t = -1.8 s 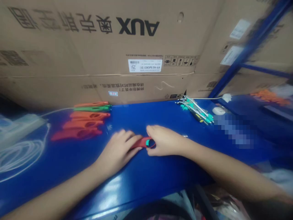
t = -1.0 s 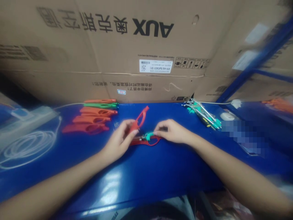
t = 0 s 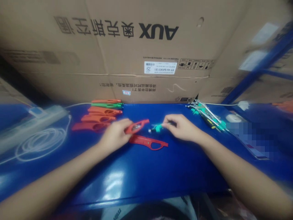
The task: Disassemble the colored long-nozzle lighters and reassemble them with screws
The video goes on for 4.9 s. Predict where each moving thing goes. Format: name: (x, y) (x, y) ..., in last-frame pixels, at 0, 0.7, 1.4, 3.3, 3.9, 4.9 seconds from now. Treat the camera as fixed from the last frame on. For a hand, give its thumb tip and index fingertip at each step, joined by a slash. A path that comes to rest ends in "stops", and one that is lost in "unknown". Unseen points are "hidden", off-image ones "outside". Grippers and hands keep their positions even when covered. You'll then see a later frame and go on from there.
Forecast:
red lighter casing cover half: (136, 127) (137, 128) (144, 143) hidden (99, 119) hidden
red lighter casing base half: (147, 142) (147, 142) (148, 148) hidden (98, 123) hidden
long metal nozzle with green tip: (171, 123) (162, 132) hidden (195, 120) stops
green plastic trigger: (158, 128) (151, 134) (194, 106) hidden hidden hidden
small black and silver igniter: (152, 130) (143, 135) (189, 104) hidden hidden hidden
left hand: (138, 128)/(132, 132) (148, 137)/(146, 134) (142, 148)/(148, 139) unknown
right hand: (163, 123)/(167, 127) (151, 132)/(155, 136) (198, 105)/(197, 103) (159, 143)/(154, 132) (158, 136)/(158, 135) (159, 131)/(162, 133)

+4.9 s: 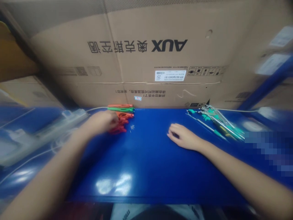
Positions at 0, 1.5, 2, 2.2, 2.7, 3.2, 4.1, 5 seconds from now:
red lighter casing cover half: hidden (172, 118) (165, 130) (161, 136) (161, 137) (160, 137) (161, 129) (161, 135)
red lighter casing base half: hidden (172, 120) (165, 132) (161, 138) (161, 138) (160, 140) (162, 136) (163, 148)
right hand: (168, 135)/(171, 137) (180, 116)/(180, 121) (175, 137)/(178, 138) (174, 145)/(175, 145) (175, 144)/(175, 143) (173, 146)/(175, 144) (176, 129)/(176, 131) (174, 142)/(179, 144)

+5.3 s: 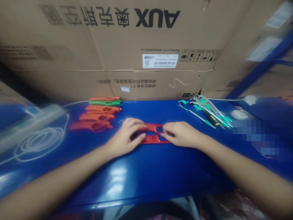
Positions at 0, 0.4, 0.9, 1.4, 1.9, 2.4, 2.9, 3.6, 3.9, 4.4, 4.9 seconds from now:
red lighter casing base half: (154, 139) (156, 139) (149, 137) (147, 137) (149, 137) (147, 137) (148, 136) (148, 137) (147, 138) (147, 139) (146, 142)
long metal nozzle with green tip: (196, 116) (192, 112) (171, 117) (163, 130) (161, 131) (163, 135) (165, 134) (165, 138) (164, 139) (163, 139) (163, 143)
left hand: (144, 136)/(148, 128) (147, 144)/(153, 135) (141, 143)/(146, 133) (137, 143)/(144, 134) (140, 142)/(143, 140) (139, 137)/(139, 137) (142, 138)/(145, 135) (142, 140)/(146, 137) (142, 140)/(146, 137) (142, 140)/(146, 138) (143, 143)/(148, 139)
right hand: (163, 134)/(169, 136) (188, 113)/(190, 111) (172, 118)/(172, 119) (163, 134)/(165, 133) (164, 134)/(163, 134) (165, 139)/(164, 138) (166, 139)/(160, 138) (167, 139)/(165, 141) (166, 139)/(164, 142) (163, 141)/(162, 143) (158, 145)/(157, 146)

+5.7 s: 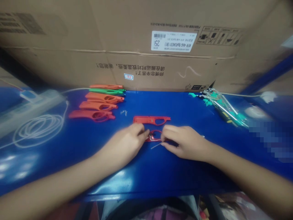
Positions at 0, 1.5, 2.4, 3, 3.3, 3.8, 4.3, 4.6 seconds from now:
long metal nozzle with green tip: (177, 139) (180, 134) (178, 134) (176, 134) (176, 134) (175, 134) (178, 129) (181, 131)
left hand: (149, 138)/(148, 134) (150, 142)/(158, 140) (149, 143)/(159, 139) (146, 145)/(156, 140) (146, 146)/(156, 140) (147, 146)/(157, 140) (149, 142)/(158, 138) (148, 142)/(158, 138)
right hand: (164, 143)/(165, 143) (167, 141)/(161, 138) (168, 141)/(165, 140) (169, 140)/(163, 141) (168, 140)/(165, 143) (168, 139)/(166, 143) (167, 137)/(165, 141) (180, 114)/(176, 112)

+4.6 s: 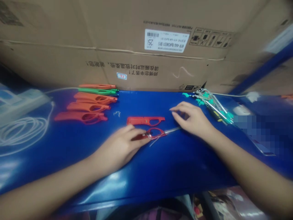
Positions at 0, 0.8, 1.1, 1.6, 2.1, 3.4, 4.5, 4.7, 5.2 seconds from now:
red lighter casing base half: (147, 134) (147, 135) (147, 134) (149, 134) (148, 134) (147, 136) (143, 140) stops
green plastic trigger: hidden hidden hidden hidden (180, 113) (170, 116) (152, 137) stops
left hand: (143, 144)/(153, 139) (138, 144)/(153, 138) (139, 143)/(151, 138) (139, 141)/(150, 135) (140, 141)/(150, 135) (144, 142)/(149, 134) (144, 143)/(149, 138) stops
right hand: (174, 114)/(170, 112) (187, 107)/(192, 107) (187, 109)/(190, 110) (187, 108)/(184, 108) (180, 108)/(176, 108) (175, 118)/(176, 119) (159, 139)/(160, 142) (160, 139)/(160, 142) (164, 140)/(159, 144)

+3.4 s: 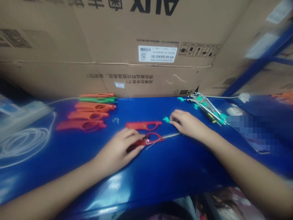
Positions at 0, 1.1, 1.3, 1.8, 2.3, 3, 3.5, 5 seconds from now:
green plastic trigger: (167, 120) (150, 141) (149, 141) (150, 142) (149, 142) (151, 143) stops
left hand: (142, 146)/(147, 138) (142, 147)/(147, 142) (142, 148)/(147, 142) (142, 148)/(147, 142) (142, 148)/(147, 141) (141, 149)/(151, 141) (137, 149)/(149, 139) (138, 149)/(153, 136)
right hand: (171, 122)/(172, 123) (156, 143)/(157, 145) (157, 142)/(157, 146) (160, 144)/(157, 147) (160, 144)/(155, 146) (158, 149)/(155, 145) (159, 144)/(159, 143) (191, 101)/(192, 99)

